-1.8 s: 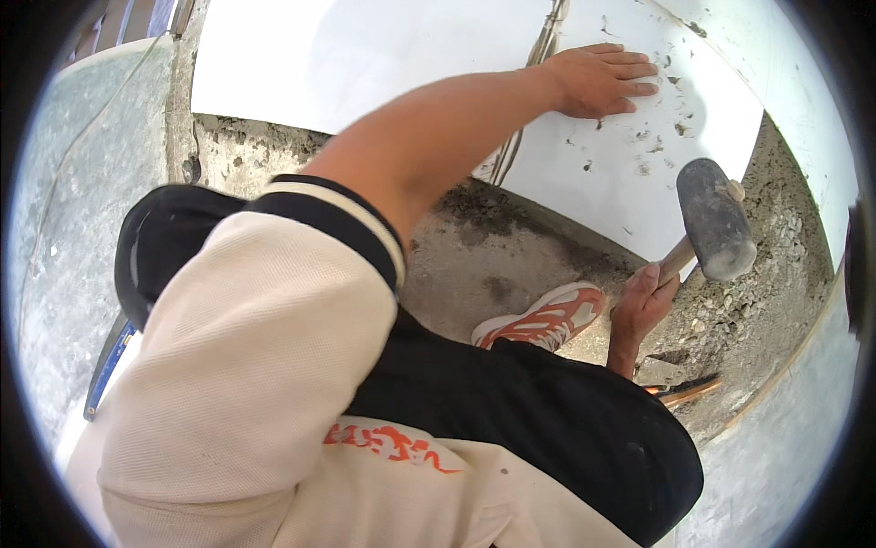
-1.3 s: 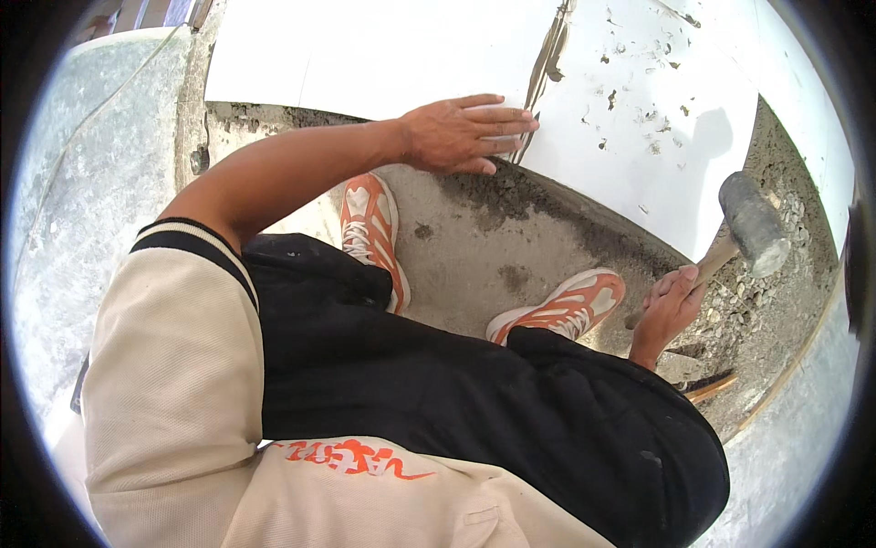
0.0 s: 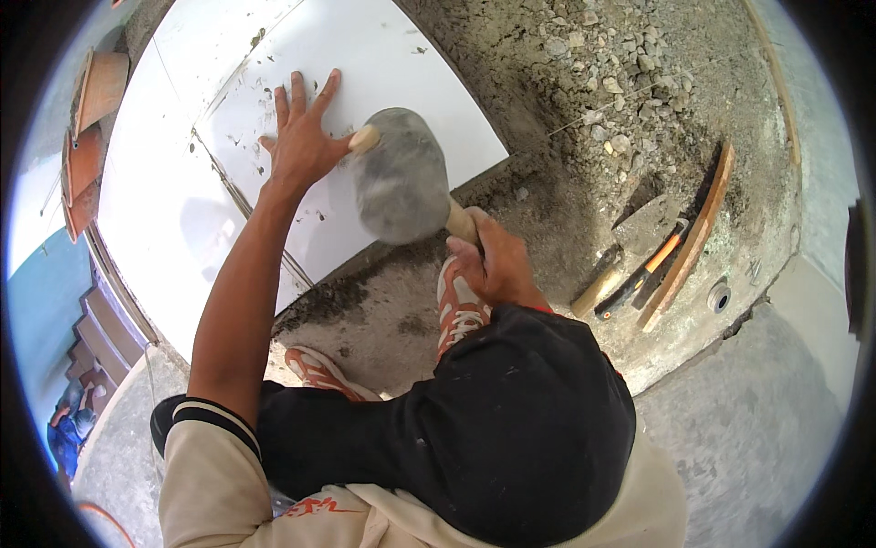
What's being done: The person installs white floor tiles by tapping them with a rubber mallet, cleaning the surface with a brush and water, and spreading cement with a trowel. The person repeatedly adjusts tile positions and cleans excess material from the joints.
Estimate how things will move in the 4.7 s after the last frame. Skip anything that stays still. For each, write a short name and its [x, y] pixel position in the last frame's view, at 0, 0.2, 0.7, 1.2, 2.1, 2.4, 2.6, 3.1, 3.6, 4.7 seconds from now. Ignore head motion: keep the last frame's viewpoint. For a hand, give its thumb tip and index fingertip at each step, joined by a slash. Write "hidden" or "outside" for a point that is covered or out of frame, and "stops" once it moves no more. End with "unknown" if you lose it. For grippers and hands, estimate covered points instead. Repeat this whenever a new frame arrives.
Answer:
rubber mallet with wooden handle: [415, 189] [433, 141] [410, 90] [396, 61] [521, 158] [393, 102] [361, 94] [463, 142] [574, 236] hidden
left hand: [370, 139]/[337, 78] [370, 142]/[334, 76] [381, 145]/[342, 77] [380, 147]/[342, 78] [295, 94]/[240, 81] [293, 96]/[233, 86] unknown
right hand: [452, 236]/[466, 210] [459, 203]/[474, 180] [435, 145]/[446, 131] [421, 122]/[435, 120] [515, 211]/[540, 183] [404, 147]/[413, 141] [368, 139]/[380, 135] [452, 187]/[470, 153] [572, 283]/[585, 275] [172, 166]/[173, 153]

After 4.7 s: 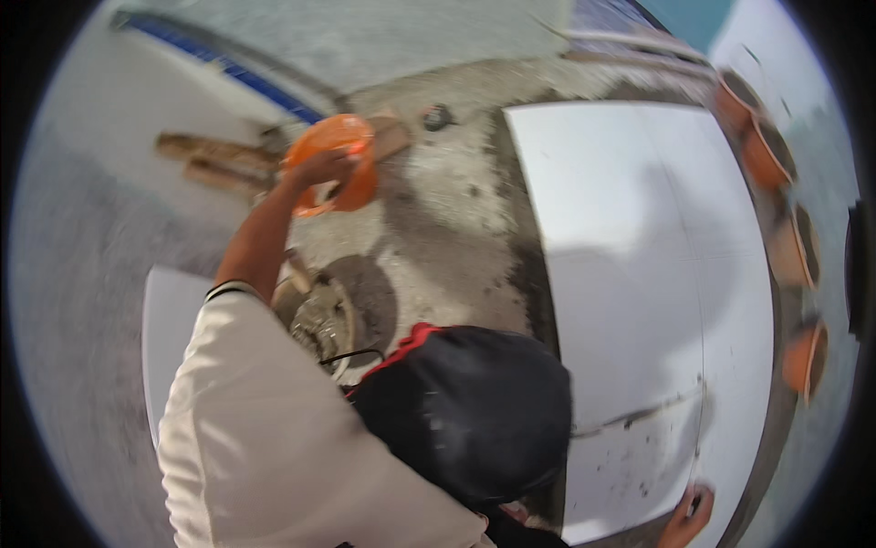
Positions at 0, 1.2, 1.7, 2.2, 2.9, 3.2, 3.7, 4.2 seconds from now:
wide paintbrush with orange-tipped handle: [342, 164] [347, 187] [337, 195] [319, 170] [313, 156] [284, 147] [279, 141] [337, 109]
left hand: [345, 163]/[347, 158] [333, 185]/[330, 191] [340, 173]/[344, 176] [319, 154]/[324, 157] [320, 171]/[319, 171] [272, 135]/[279, 133] [275, 130]/[276, 126] [332, 94]/[335, 88]
right hand: [694, 490]/[696, 492] [670, 453]/[673, 453] [653, 443]/[662, 437] [641, 431]/[649, 426] [643, 442]/[651, 436] [646, 441]/[654, 435] [648, 450]/[656, 445] [638, 432]/[647, 423]

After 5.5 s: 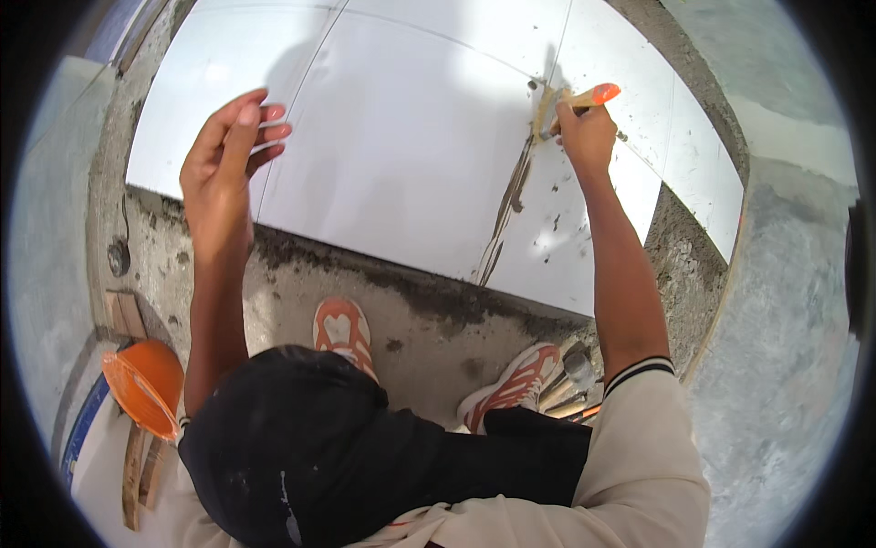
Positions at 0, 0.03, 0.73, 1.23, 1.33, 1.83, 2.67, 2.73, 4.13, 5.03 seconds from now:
wide paintbrush with orange-tipped handle: [565, 105] [561, 114] [504, 275] [491, 348] [465, 342] [123, 355] [116, 421] [128, 413] [575, 78] [657, 157]
left hand: [246, 106]/[261, 92] [248, 106]/[262, 93] [279, 98]/[297, 82] [367, 184]/[373, 164] [355, 225]/[359, 202] [169, 504]/[186, 464] [156, 512]/[159, 453] [153, 509]/[156, 449] outside/[193, 472] outside/[250, 505]
right hand: [563, 95]/[571, 108] [558, 108]/[565, 121] [496, 281]/[508, 279] [480, 354]/[492, 344] [464, 352]/[474, 338] [127, 367]/[120, 347] [127, 428]/[131, 420] [126, 422]/[129, 415] [583, 85]/[578, 75] [668, 168]/[666, 156]

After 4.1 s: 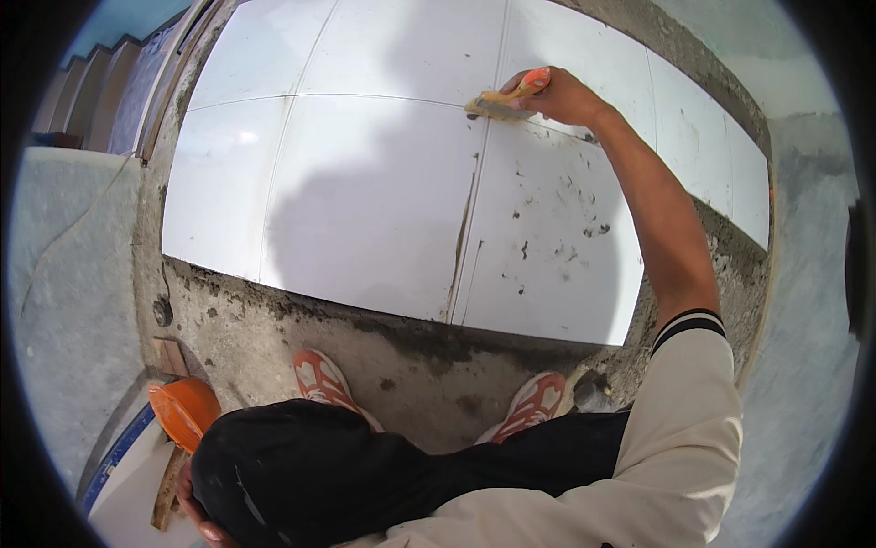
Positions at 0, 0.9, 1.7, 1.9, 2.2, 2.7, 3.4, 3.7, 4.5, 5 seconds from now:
wide paintbrush with orange-tipped handle: [505, 100] [638, 153] [453, 142] [158, 366] [163, 395] [171, 424] [129, 434] [294, 51] [472, 172] [455, 314]
left hand: [189, 510]/[183, 455] [234, 547]/[211, 480] outside/[185, 474] [232, 539]/[170, 478] [184, 526]/[186, 478] [189, 507]/[194, 464] [181, 499]/[183, 452] [172, 481]/[172, 435] [171, 484]/[170, 411] [171, 498]/[164, 416]
right hand: [514, 105]/[510, 95] [652, 162]/[648, 150] [467, 141]/[466, 135] [160, 359]/[155, 356] [192, 442]/[190, 441] [171, 441]/[174, 437] [131, 432]/[136, 428] [303, 65]/[306, 49] [485, 209]/[482, 188] [471, 351]/[463, 334]

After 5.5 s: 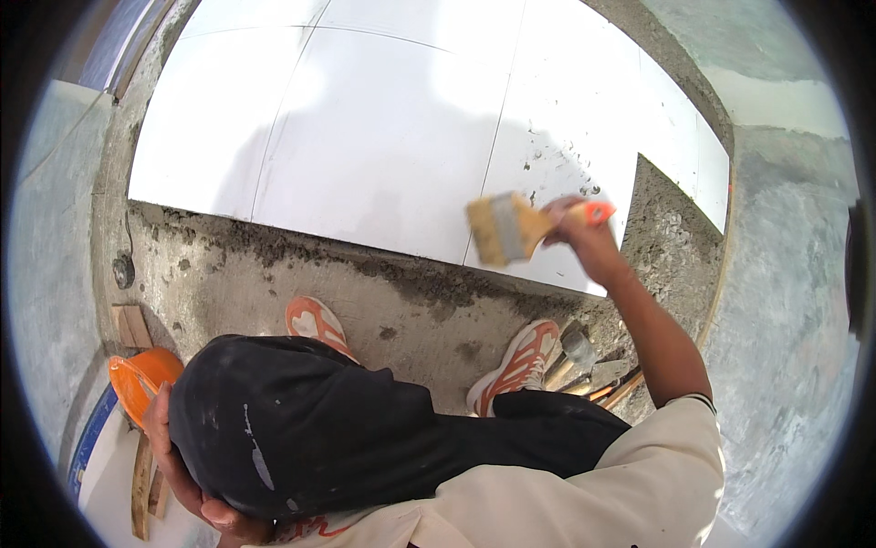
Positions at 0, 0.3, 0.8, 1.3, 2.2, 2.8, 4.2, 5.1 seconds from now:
wide paintbrush with orange-tipped handle: [527, 225] [571, 113] [571, 110] [660, 181] [645, 206] [608, 223] [641, 241] [551, 184]
left hand: [204, 514]/[157, 391] [206, 511]/[161, 381] [242, 489]/[175, 367] [278, 484]/[196, 373] [275, 495]/[197, 360] [316, 511]/[211, 366] [346, 502]/[218, 362] [338, 546]/[211, 420]
right hand: [557, 215]/[550, 211] [595, 114]/[585, 113] [593, 110]/[587, 110] [676, 185]/[674, 184] [657, 203]/[655, 202] [617, 223]/[616, 222] [653, 238]/[655, 236] [585, 176]/[587, 179]

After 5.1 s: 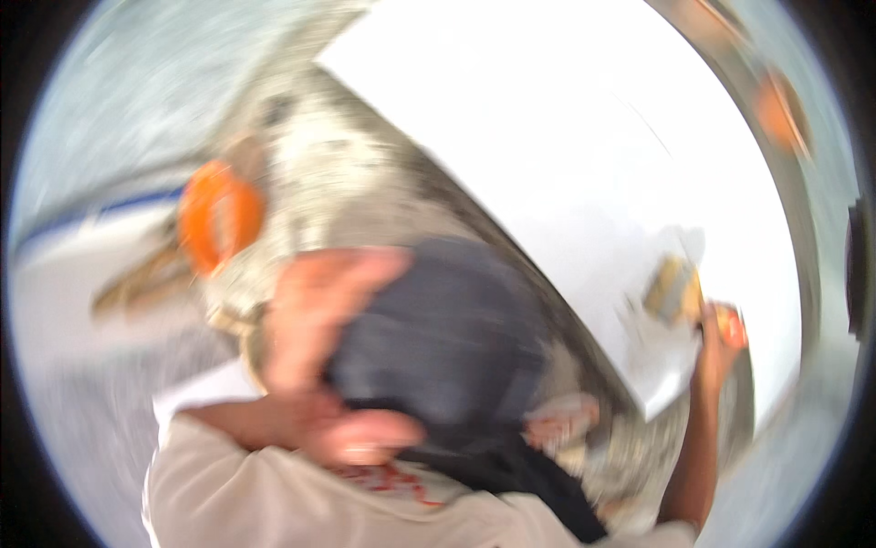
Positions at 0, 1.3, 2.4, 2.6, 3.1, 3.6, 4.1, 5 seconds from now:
rubber mallet with wooden handle: [589, 450] [589, 450] [574, 458] [573, 458] [571, 451] [596, 460] [585, 524] [771, 398]
wide paintbrush with orange-tipped handle: [687, 299] hidden hidden hidden hidden hidden [277, 198] [277, 198]
left hand: [402, 452]/[369, 251] [469, 358]/[467, 191] [638, 238]/[661, 233] [630, 242]/[659, 241] [624, 247]/[651, 244] [621, 260]/[644, 245] [369, 477]/[360, 470] [661, 431]/[623, 406]
right hand: [714, 308]/[713, 313] [654, 512]/[637, 496] [552, 463]/[553, 467] [549, 459]/[549, 467] [554, 453]/[554, 462] [580, 460]/[578, 467] [560, 547]/[564, 547] [765, 437]/[763, 439]

